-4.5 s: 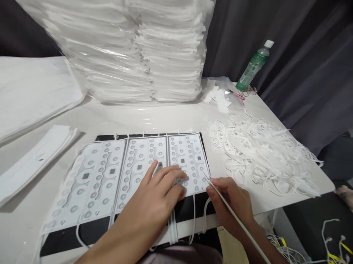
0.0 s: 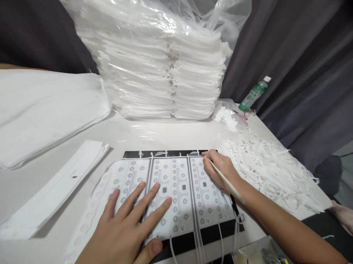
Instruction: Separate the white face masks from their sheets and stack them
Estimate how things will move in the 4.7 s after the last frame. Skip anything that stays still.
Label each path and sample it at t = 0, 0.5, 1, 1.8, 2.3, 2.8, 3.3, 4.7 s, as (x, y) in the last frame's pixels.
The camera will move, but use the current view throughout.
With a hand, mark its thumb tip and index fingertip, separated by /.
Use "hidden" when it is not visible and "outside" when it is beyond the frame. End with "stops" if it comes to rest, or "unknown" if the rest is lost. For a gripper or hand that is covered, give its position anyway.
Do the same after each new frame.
white craft knife: (222, 177) (209, 162) (198, 195) (196, 166) (183, 196) (176, 169) (178, 174) (150, 207)
left hand: (163, 236)/(173, 202) (161, 235)/(172, 203) (164, 234)/(173, 203) (168, 246)/(179, 214) (169, 248)/(179, 213) outside/(177, 218) (152, 247)/(157, 209) (134, 235)/(125, 198)
right hand: (205, 160)/(203, 165) (186, 161)/(186, 164) (184, 168)/(180, 175) (173, 166)/(172, 169) (173, 174)/(172, 184) (148, 173)/(151, 177) (149, 176)/(149, 181) (120, 192)/(122, 198)

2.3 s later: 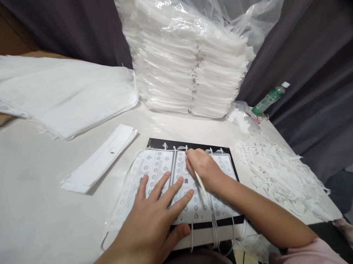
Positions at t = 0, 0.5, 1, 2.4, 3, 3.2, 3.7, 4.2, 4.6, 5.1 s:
white craft knife: (199, 180) (195, 155) (196, 160) (172, 182) (188, 194) (184, 198) (182, 203) (181, 240) (218, 206) (206, 209)
left hand: (183, 220)/(194, 193) (191, 243)/(194, 196) (171, 215)/(176, 186) (157, 204)/(149, 174) (146, 211)/(145, 178) (148, 212)/(146, 179) (148, 209)/(145, 179) (144, 218)/(145, 183) (137, 204)/(145, 198) (132, 194)/(142, 201)
right hand: (191, 160)/(189, 168) (171, 155)/(173, 159) (170, 159)/(170, 163) (148, 167)/(148, 173) (153, 193)/(153, 197) (150, 200)/(149, 206) (149, 198)/(148, 206) (175, 188)/(168, 198) (184, 188)/(184, 195) (172, 194)/(171, 200)

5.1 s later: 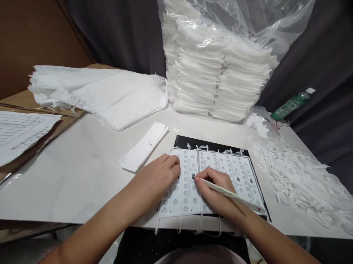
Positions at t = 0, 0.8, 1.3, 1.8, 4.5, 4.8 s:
white craft knife: (229, 194) (210, 228) (251, 195) (245, 198) (273, 213) (272, 214)
left hand: (167, 175)/(173, 182) (189, 200)/(188, 173) (193, 197)/(201, 182) (201, 204)/(208, 185) (217, 177)/(216, 180) (210, 173)/(211, 178)
right hand: (198, 179)/(198, 184) (199, 183)/(196, 195) (218, 176)/(221, 184) (214, 178)/(213, 184) (243, 184)/(243, 186) (244, 185)/(244, 188)

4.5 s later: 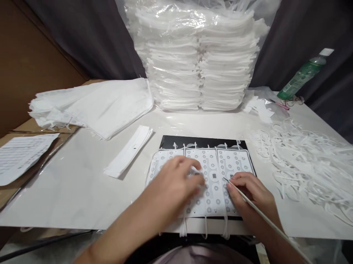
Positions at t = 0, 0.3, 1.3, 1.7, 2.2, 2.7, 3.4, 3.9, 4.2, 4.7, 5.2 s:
white craft knife: (264, 219) (264, 218) (254, 222) (264, 210) (259, 211) (241, 221) (284, 203) (296, 204) (311, 214) (292, 235) (308, 216)
left hand: (196, 181)/(197, 183) (195, 174)/(197, 179) (175, 176)/(181, 181) (198, 194)/(202, 176) (196, 196)/(200, 180) (197, 195)/(205, 182) (199, 206)/(211, 188) (198, 203)/(209, 188) (200, 200)/(206, 186) stops
right hand: (231, 184)/(231, 187) (232, 186)/(232, 189) (225, 190)/(220, 185) (225, 180)/(224, 188) (222, 180)/(220, 187) (229, 179)/(224, 180) (240, 177)/(242, 184) (270, 170)/(266, 170) (259, 179)/(261, 189) (254, 185)/(250, 187) (258, 182)/(257, 187)

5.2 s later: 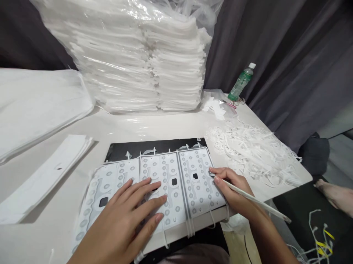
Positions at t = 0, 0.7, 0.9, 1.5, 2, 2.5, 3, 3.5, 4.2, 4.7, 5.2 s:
white craft knife: (251, 198) (256, 192) (254, 200) (259, 201) outside (221, 205) (241, 195) (234, 187) (146, 153) (149, 154) (143, 176)
white patterned mask sheet: (153, 191) (153, 191) (153, 191) (153, 191) (153, 191) (153, 191) (157, 190) (156, 199) (156, 199) (156, 206) (155, 208)
single white mask strip: (97, 203) (97, 203) (97, 203) (97, 203) (97, 203) (97, 203) (100, 204) (96, 218) (96, 218) (84, 236) (83, 238)
left hand: (163, 217)/(168, 200) (158, 218)/(167, 198) (160, 215)/(169, 198) (190, 180)/(190, 190) (272, 229)/(289, 204) (209, 202)/(204, 176) (207, 197)/(203, 172) (194, 203)/(199, 198) (103, 181)/(94, 187) (91, 187)/(94, 185) (95, 184)/(102, 179)
right hand: (216, 179)/(216, 183) (237, 165)/(236, 164) (231, 168)/(229, 165) (234, 170)/(230, 168) (341, 186)/(347, 187) (215, 175)/(220, 180) (219, 169)/(230, 170) (223, 165)/(235, 170) (105, 154)/(107, 159) (124, 162)/(130, 168) (99, 173)/(102, 176)

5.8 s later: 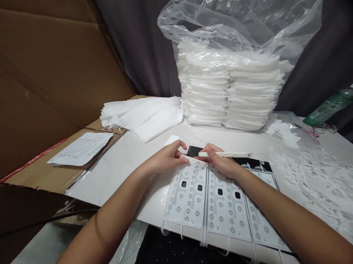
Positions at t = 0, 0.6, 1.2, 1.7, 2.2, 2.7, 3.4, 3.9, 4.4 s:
white craft knife: (223, 155) (224, 169) (227, 160) (218, 168) (211, 170) (218, 178) (228, 159) (232, 146) (227, 144)
white patterned mask sheet: (220, 200) (220, 200) (218, 199) (217, 197) (226, 197) (227, 200) (228, 199) (225, 194) (226, 195)
single white mask strip: (179, 193) (182, 190) (182, 189) (181, 190) (169, 170) (161, 156) (164, 168) (167, 171) (167, 171)
small stack of white mask strips: (172, 142) (172, 142) (172, 142) (172, 142) (172, 142) (161, 158) (164, 170) (167, 173) (167, 173)
left hand: (190, 160)/(186, 152) (192, 159)/(189, 161) (195, 163)/(195, 164) (197, 166)/(196, 168) unknown
right hand: (207, 147)/(203, 156) (199, 163)/(204, 159) (201, 156)/(210, 154) (197, 160)/(208, 154) (201, 155)/(209, 155) (205, 167)/(213, 162) (213, 163)/(220, 155) (213, 141)/(212, 145) (215, 143)/(216, 151)

